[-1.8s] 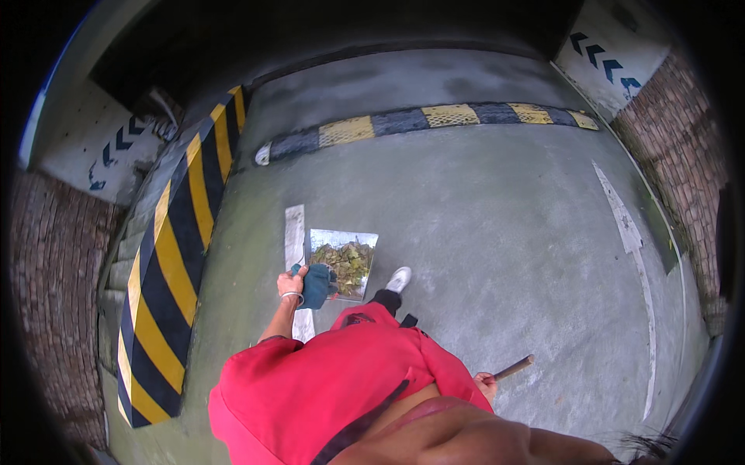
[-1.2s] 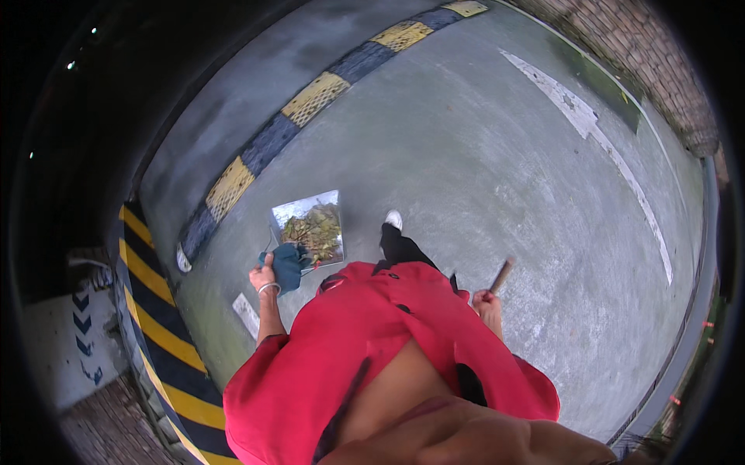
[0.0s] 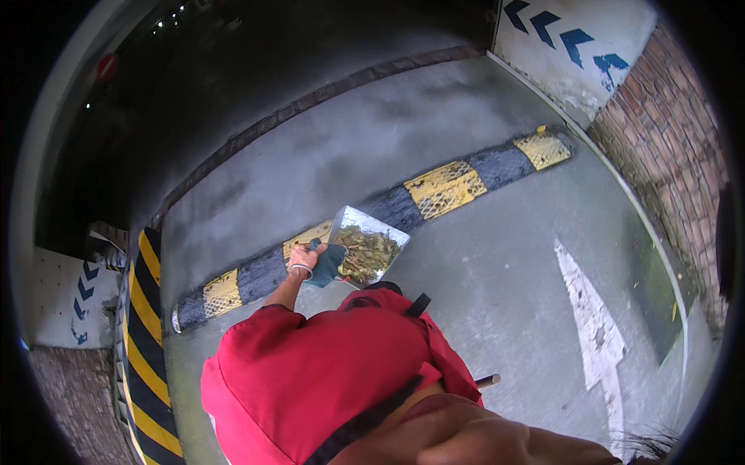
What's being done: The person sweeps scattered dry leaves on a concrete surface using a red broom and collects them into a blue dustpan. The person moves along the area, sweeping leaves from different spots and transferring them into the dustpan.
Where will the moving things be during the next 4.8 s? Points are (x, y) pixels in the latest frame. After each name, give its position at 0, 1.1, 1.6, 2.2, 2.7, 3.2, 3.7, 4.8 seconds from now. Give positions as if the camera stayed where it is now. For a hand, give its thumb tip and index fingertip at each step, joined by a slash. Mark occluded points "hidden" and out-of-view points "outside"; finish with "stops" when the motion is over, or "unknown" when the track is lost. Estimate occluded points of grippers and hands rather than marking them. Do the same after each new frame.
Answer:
red broom with long handle: (487, 381) (615, 169) (565, 106) (526, 80) (562, 100) (613, 109) (585, 121) (570, 69)
blue dustpan with teal cloth on its handle: (365, 249) (498, 114) (500, 106) (496, 96) (498, 102) (522, 78) (561, 68) (509, 63)
left hand: (324, 246)/(310, 249) (474, 105)/(462, 113) (487, 104)/(478, 110) (486, 94)/(483, 99) (485, 88)/(477, 93) (501, 64)/(494, 68) (530, 39)/(524, 41) (513, 68)/(501, 70)
right hand: (491, 361)/(492, 363) (612, 186)/(616, 191) (580, 126)/(584, 127) (535, 87)/(540, 92) (567, 109)/(569, 109) (617, 120)/(616, 121) (596, 151)/(597, 151) (598, 85)/(596, 85)

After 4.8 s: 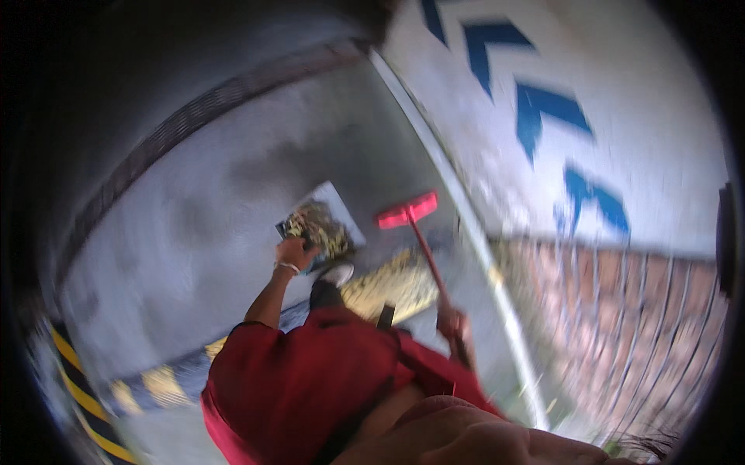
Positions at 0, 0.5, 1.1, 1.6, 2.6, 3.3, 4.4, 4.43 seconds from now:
red broom with long handle: (426, 253) (465, 253) (511, 382) (490, 307) (475, 351) (464, 387) (432, 440) (438, 439)
blue dustpan with teal cloth on its handle: (321, 227) (392, 238) (448, 262) (463, 255) (459, 273) (480, 317) (495, 372) (496, 373)
left hand: (319, 250)/(303, 245) (368, 231)/(351, 227) (427, 239)/(413, 236) (452, 228)/(439, 225) (473, 230)/(464, 221) (518, 277)/(512, 269) (516, 348)/(514, 342) (516, 349)/(514, 344)
right hand: (453, 308)/(446, 313) (458, 274)/(459, 277) (485, 405)/(485, 404) (479, 333)/(480, 337) (455, 381)/(453, 383) (435, 420)/(432, 416) (429, 440)/(431, 446) (436, 439)/(436, 445)

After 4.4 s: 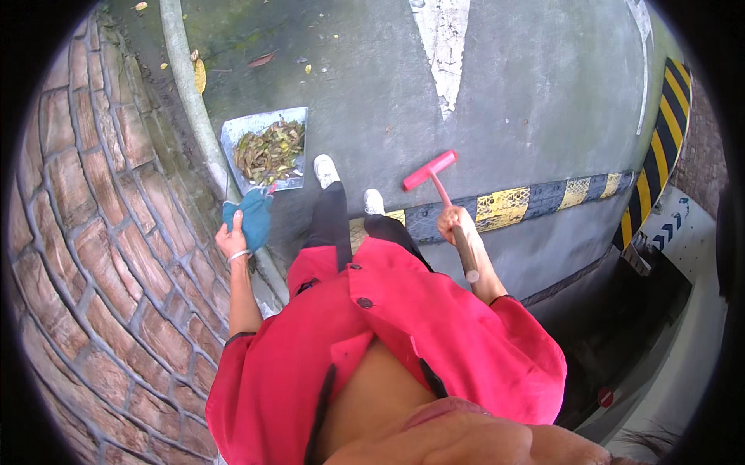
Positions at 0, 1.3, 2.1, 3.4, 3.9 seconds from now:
red broom with long handle: (442, 193) (523, 124) (555, 136) (397, 89) (431, 157)
blue dustpan with teal cloth on its handle: (268, 151) (295, 119) (291, 122) (277, 116) (264, 130)
left hand: (237, 212)/(238, 218) (241, 172)/(224, 189) (238, 180)/(225, 198) (274, 164)/(264, 174) (258, 180)/(247, 189)
right hand: (447, 208)/(457, 217) (519, 167)/(521, 166) (545, 155)/(544, 157) (447, 178)/(451, 176) (456, 220)/(464, 230)

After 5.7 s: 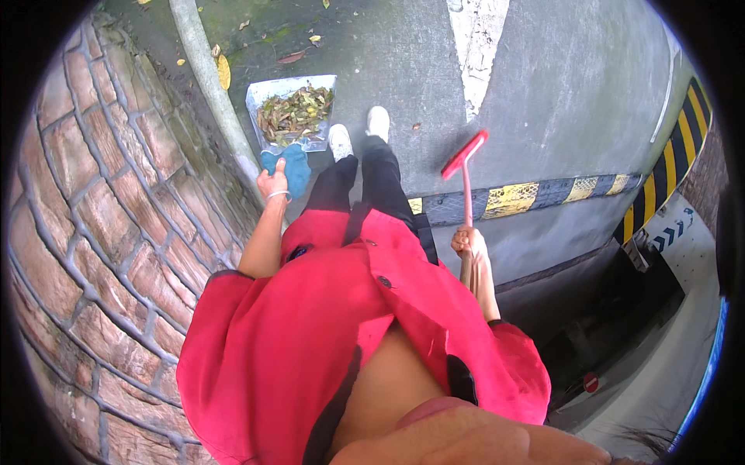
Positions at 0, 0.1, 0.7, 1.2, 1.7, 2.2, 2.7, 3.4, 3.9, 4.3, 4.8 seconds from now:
red broom with long handle: (467, 192) (462, 194) (439, 110) (372, 68) outside (298, 69) (297, 82) (277, 81) (312, 41) (282, 142) (248, 136)
blue dustpan with teal cloth on its handle: (292, 114) (292, 113) (291, 115) (280, 112) (267, 105) (257, 122) (242, 138) (240, 146) (244, 147) (247, 147) (271, 196)
long yellow leaf: (223, 72) (223, 72) (223, 72) (223, 72) (223, 72) (223, 72) hidden hidden (252, 119) (260, 145) (271, 177)
left hand: (283, 159)/(277, 171) (283, 159)/(277, 170) (285, 158)/(276, 170) (283, 147)/(278, 158) (283, 141)/(277, 153) (270, 149)/(267, 159) (261, 159)/(260, 168) (263, 156)/(263, 166) (273, 171)/(273, 181) (276, 174)/(275, 186) (314, 233)/(321, 243)
right hand: (460, 228)/(466, 232) (453, 224)/(461, 229) (447, 241)/(450, 233) (437, 155)/(438, 150) (443, 56)/(445, 49) (432, 124)/(432, 117) (398, 89)/(388, 77) (364, 75)/(346, 69) (430, 86)/(427, 77) (397, 165)/(399, 164) (348, 104)/(334, 99)

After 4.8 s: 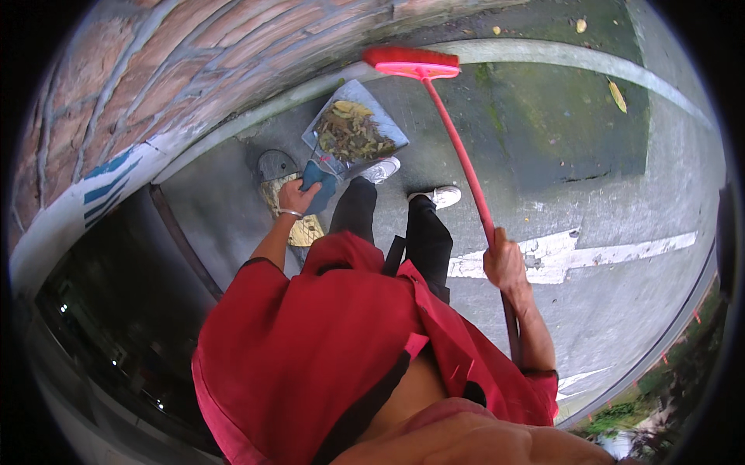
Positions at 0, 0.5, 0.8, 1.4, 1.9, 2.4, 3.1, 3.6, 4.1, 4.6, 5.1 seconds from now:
red broom with long handle: (456, 142) (348, 168) (382, 135) (397, 163) (587, 165) (600, 114) (625, 89) (689, 106) (630, 102) (665, 95) (672, 94)
blue dustpan with teal cloth on its handle: (354, 130) (322, 139) (321, 140) (328, 138) (355, 123) (429, 109) (470, 74) (468, 89) (475, 91) (472, 104) (490, 80)
long yellow leaf: (352, 109) (329, 118) (318, 122) (319, 119) (340, 98) (409, 84) (454, 44) (453, 56) (467, 59) (457, 72) (472, 50)
left hand: (320, 186)/(305, 193) (293, 177)/(285, 183) (288, 171)/(279, 176) (295, 174)/(283, 176) (301, 159)/(282, 161) (365, 139)/(336, 145) (412, 140)/(390, 147) (418, 139)/(390, 154) (416, 164)/(381, 171) (424, 161)/(395, 169) (443, 127)/(418, 136)
right hand: (492, 251)/(496, 241) (423, 232)/(423, 225) (451, 219)/(450, 207) (451, 270)/(449, 266) (538, 257)/(542, 250) (610, 185)/(609, 185) (642, 164)/(647, 171) (685, 153)/(684, 152) (650, 183)/(651, 181) (677, 153)/(678, 156) (676, 170)/(676, 167)

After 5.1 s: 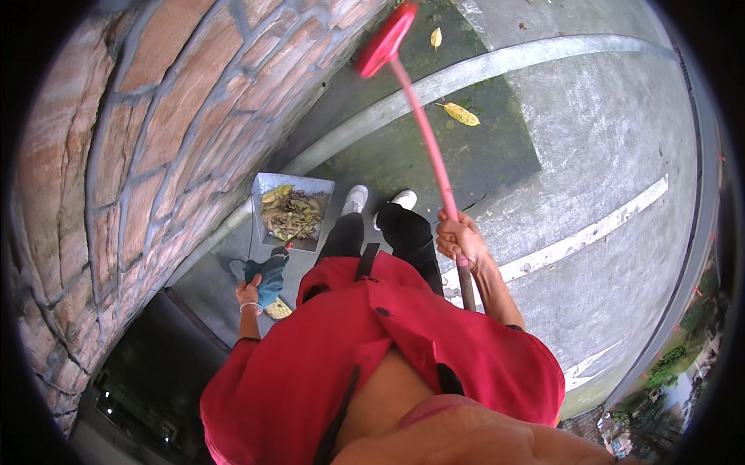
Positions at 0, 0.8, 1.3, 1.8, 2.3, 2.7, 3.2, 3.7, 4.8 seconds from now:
red broom with long handle: (421, 120) (501, 105) (526, 94) (434, 124) (544, 106) (486, 182) (567, 223) (479, 332) (532, 195)
blue dustpan with teal cloth on its handle: (292, 212) (327, 180) (336, 172) (340, 176) (355, 170) (366, 164) (402, 152) (447, 133) (404, 135)
long yellow leaf: (276, 193) (317, 157) (325, 148) (328, 153) (343, 145) (360, 137) (405, 124) (451, 111) (407, 110)
left hand: (256, 276)/(251, 282) (278, 242)/(276, 246) (282, 242)/(280, 245) (289, 238)/(286, 241) (297, 236)/(295, 235) (305, 211)/(302, 212) (332, 174)/(325, 173) (386, 111)/(366, 110) (339, 140)/(319, 138)
right hand: (440, 223)/(444, 217) (495, 209)/(497, 205) (503, 153)/(505, 152) (463, 236)/(464, 233) (521, 147)/(524, 146) (506, 275)/(508, 273) (535, 261)/(537, 255) (457, 342)/(459, 348) (515, 283)/(516, 283)

